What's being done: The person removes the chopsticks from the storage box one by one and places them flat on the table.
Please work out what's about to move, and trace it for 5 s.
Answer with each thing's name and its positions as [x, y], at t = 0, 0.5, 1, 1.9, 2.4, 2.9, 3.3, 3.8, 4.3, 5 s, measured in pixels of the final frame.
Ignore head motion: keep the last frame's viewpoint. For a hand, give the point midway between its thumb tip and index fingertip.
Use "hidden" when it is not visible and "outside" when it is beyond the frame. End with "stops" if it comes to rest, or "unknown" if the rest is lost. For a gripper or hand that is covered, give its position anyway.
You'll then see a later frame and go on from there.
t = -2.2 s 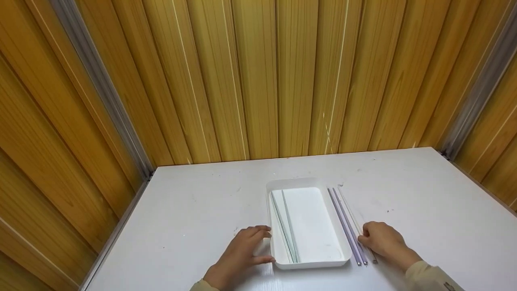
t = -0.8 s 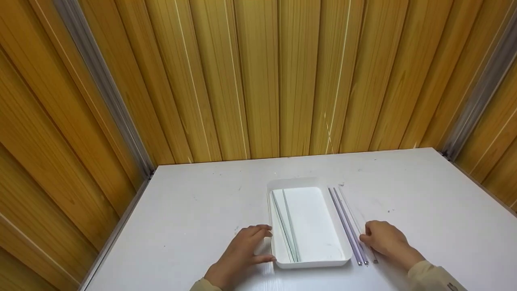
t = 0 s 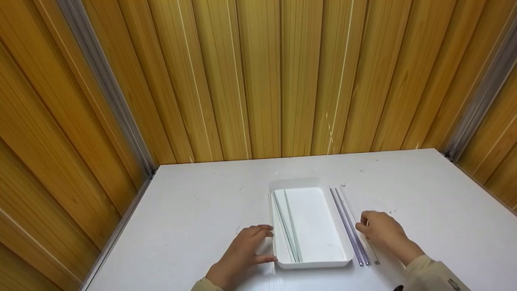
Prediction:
right hand: [365, 231] [356, 228] [345, 226] [322, 231] [312, 235] [305, 241] stops

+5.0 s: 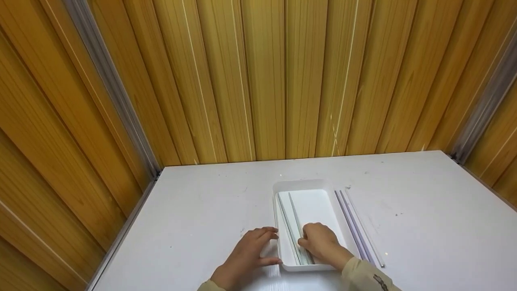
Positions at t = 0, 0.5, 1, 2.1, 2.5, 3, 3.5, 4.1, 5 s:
pale green chopstick: [301, 228] [305, 227] [314, 225] [327, 221] [331, 220] [337, 218] [345, 218] [354, 220] [363, 224]
right hand: [308, 245] [313, 242] [322, 238] [335, 236] [339, 234] [345, 231] [354, 232] [362, 234] [373, 237]

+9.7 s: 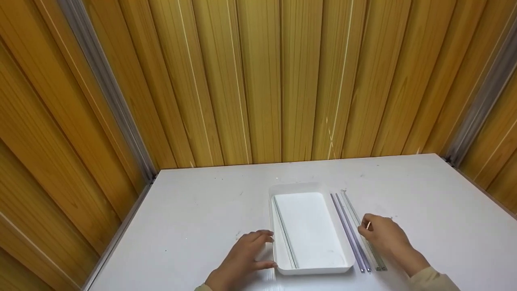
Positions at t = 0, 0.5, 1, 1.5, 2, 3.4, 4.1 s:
right hand: [366, 233] [349, 229] [334, 231] [317, 237] [306, 245] [298, 253] [301, 251]

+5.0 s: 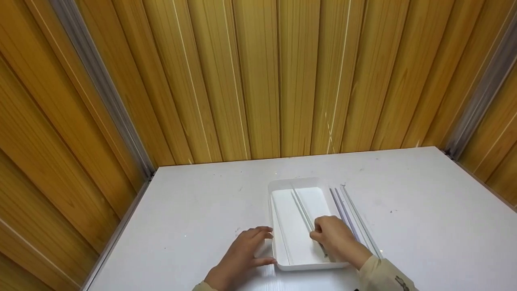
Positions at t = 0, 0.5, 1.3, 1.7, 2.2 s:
pale green chopstick: [309, 221] [320, 219] [334, 217] [343, 218] [353, 221]
right hand: [321, 239] [332, 236] [345, 233] [353, 232] [363, 234]

